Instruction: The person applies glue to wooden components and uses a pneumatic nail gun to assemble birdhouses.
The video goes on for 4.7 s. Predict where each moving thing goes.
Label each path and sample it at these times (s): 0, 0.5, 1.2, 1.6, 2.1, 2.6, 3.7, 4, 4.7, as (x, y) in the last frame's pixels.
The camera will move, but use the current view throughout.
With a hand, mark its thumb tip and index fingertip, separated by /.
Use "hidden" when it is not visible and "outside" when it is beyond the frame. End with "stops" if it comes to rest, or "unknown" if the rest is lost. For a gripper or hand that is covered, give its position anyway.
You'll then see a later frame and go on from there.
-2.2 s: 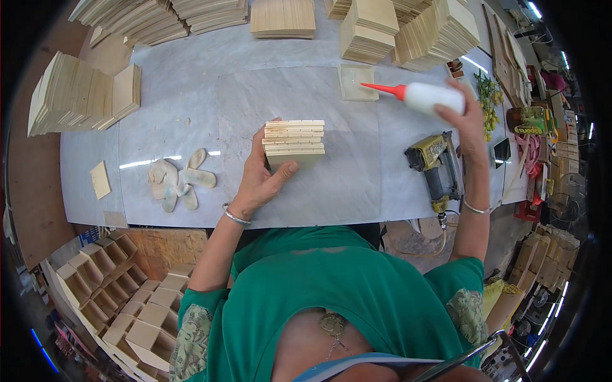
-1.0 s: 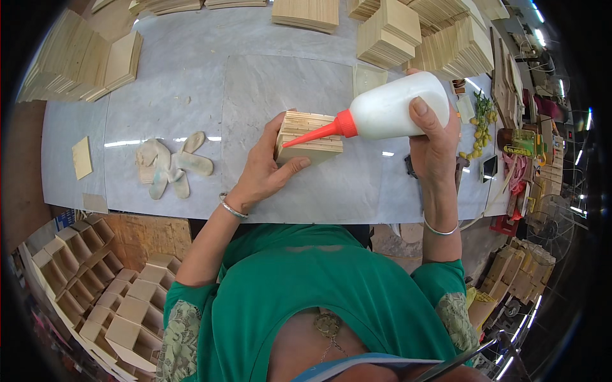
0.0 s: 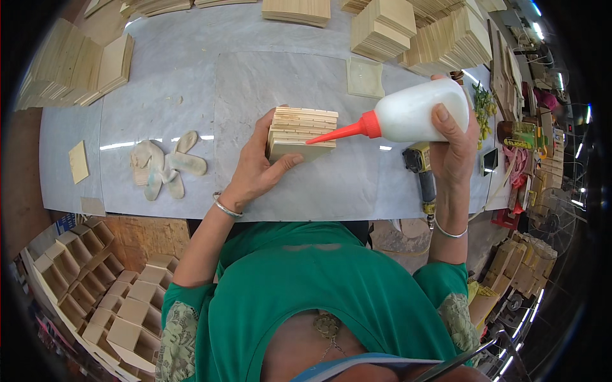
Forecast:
white glue bottle with red nozzle: (413, 113) (440, 125) (399, 103) (427, 118) (412, 104) (399, 98) (394, 90) (403, 94) (439, 117)
right hand: (437, 106)/(435, 77) (466, 118)/(458, 93) (425, 93)/(422, 69) (450, 113)/(448, 87) (444, 96)/(435, 74) (424, 87)/(422, 67) (425, 76)/(415, 64) (428, 82)/(420, 68) (462, 108)/(456, 94)

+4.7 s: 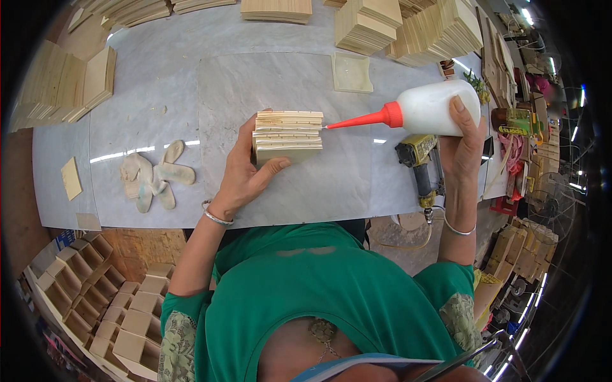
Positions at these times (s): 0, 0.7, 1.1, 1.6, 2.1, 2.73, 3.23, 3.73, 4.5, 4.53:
white glue bottle with red nozzle: (430, 109) (381, 79) (413, 93) (427, 96) (380, 72) (427, 95) (414, 92) (426, 99) (396, 88) (397, 88)
right hand: (454, 99)/(447, 84) (408, 62)/(402, 52) (437, 80)/(432, 66) (453, 84)/(444, 72) (407, 55)/(401, 45) (450, 83)/(444, 72) (439, 80)/(432, 68) (448, 88)/(443, 75) (424, 79)/(418, 61) (424, 80)/(420, 61)

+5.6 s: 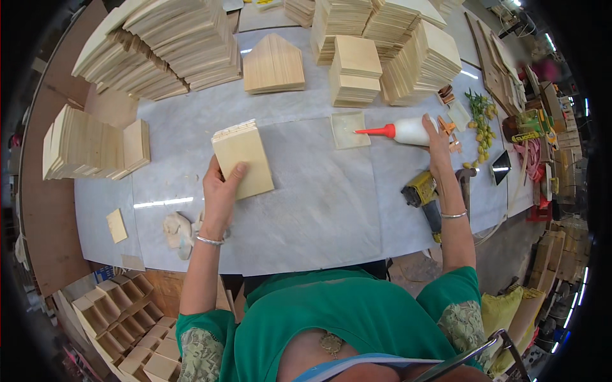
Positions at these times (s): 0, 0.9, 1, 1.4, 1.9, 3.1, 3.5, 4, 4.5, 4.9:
small stack of wooden panels: (243, 160) (229, 151) stops
rectangular wooden side panel: hidden hidden hidden (222, 178) (317, 190) (313, 199) (309, 198) stops
square wooden panel: (358, 55) (355, 54) (363, 59) (361, 125) (385, 181) (304, 167) stops
left hand: (245, 163)/(235, 147) (243, 152)/(205, 132) (239, 155)/(202, 133) (236, 179)/(204, 159) (309, 196)/(305, 188) (293, 200)/(280, 173) (291, 192)/(291, 173) (288, 192)/(287, 172) stops
right hand: (425, 117)/(421, 120) (340, 73)/(373, 56) (350, 78)/(384, 58) (369, 139)/(384, 104) (401, 189)/(392, 193) (320, 168)/(316, 175) (323, 176)/(324, 172) (324, 195)/(321, 182) (322, 197)/(320, 184) (327, 191)/(324, 180)

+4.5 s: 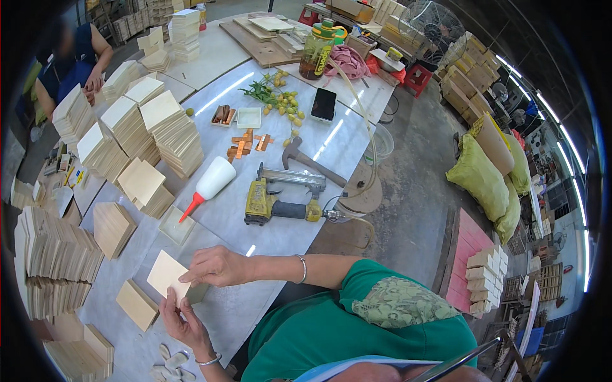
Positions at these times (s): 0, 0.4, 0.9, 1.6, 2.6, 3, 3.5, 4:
right hand: (197, 285)/(185, 280) (196, 278)/(185, 275) (199, 272)/(191, 262) (204, 270)/(199, 265) (206, 270)/(202, 266) (208, 271)/(203, 265) (201, 272)/(188, 272) (225, 247)/(215, 234)

